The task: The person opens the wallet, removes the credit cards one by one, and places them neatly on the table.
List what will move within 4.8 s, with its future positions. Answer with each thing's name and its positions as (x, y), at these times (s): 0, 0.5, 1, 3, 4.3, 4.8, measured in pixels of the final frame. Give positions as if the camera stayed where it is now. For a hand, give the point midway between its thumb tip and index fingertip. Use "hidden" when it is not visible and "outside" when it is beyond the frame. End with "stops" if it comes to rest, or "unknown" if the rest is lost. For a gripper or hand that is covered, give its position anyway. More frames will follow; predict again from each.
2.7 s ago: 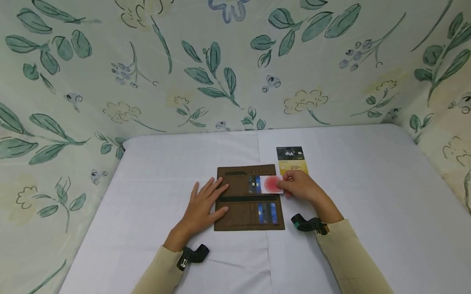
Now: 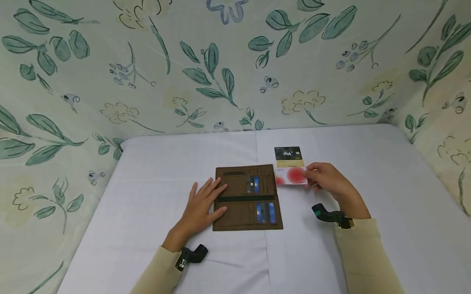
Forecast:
white card with red circles: (291, 176) (297, 180) (296, 183) (294, 183) hidden (298, 183)
right hand: (307, 173) (312, 176) (311, 181) (313, 185) (282, 180) (266, 181)

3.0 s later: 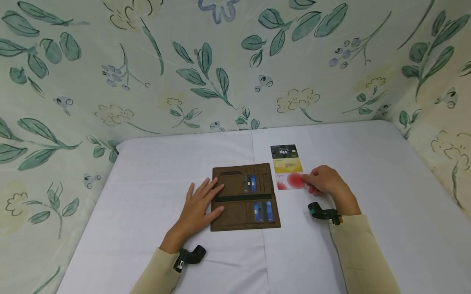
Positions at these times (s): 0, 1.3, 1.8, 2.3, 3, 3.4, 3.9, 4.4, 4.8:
right hand: (309, 182) (278, 179) (262, 180) (258, 179) stops

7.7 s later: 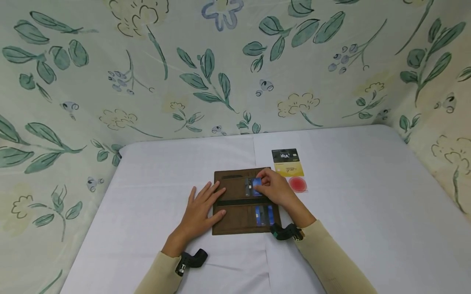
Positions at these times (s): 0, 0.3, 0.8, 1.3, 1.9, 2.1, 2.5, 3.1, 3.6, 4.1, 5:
right hand: (260, 183) (260, 182) (261, 182) (262, 183) (264, 184) (264, 184) (265, 183) (272, 182) (274, 183) (276, 183) (279, 179)

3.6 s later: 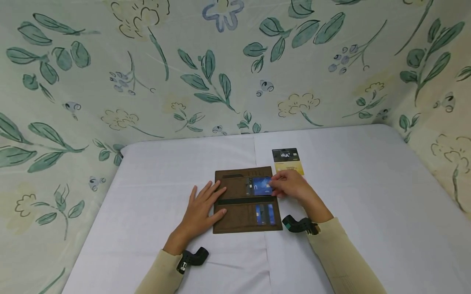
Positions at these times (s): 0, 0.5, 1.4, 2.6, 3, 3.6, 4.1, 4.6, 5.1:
blue VIP card: (263, 186) (263, 186) (266, 185) (289, 183) (295, 188) (298, 198) (300, 203) stops
right hand: (274, 183) (276, 183) (280, 179) (302, 176) (308, 182) (312, 192) (314, 196) stops

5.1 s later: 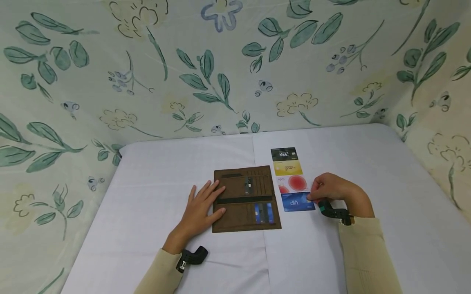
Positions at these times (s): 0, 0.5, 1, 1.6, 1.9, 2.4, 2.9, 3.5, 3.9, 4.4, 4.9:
right hand: (314, 198) (304, 186) (275, 181) (261, 180) (258, 182) (257, 181) (258, 180) (257, 181) stops

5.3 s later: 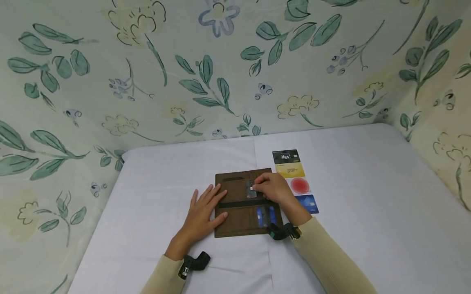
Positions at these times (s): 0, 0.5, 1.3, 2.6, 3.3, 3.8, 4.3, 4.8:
right hand: (258, 186) (260, 186) (261, 188) (263, 187) (264, 185) (266, 185) (271, 184) (274, 184)

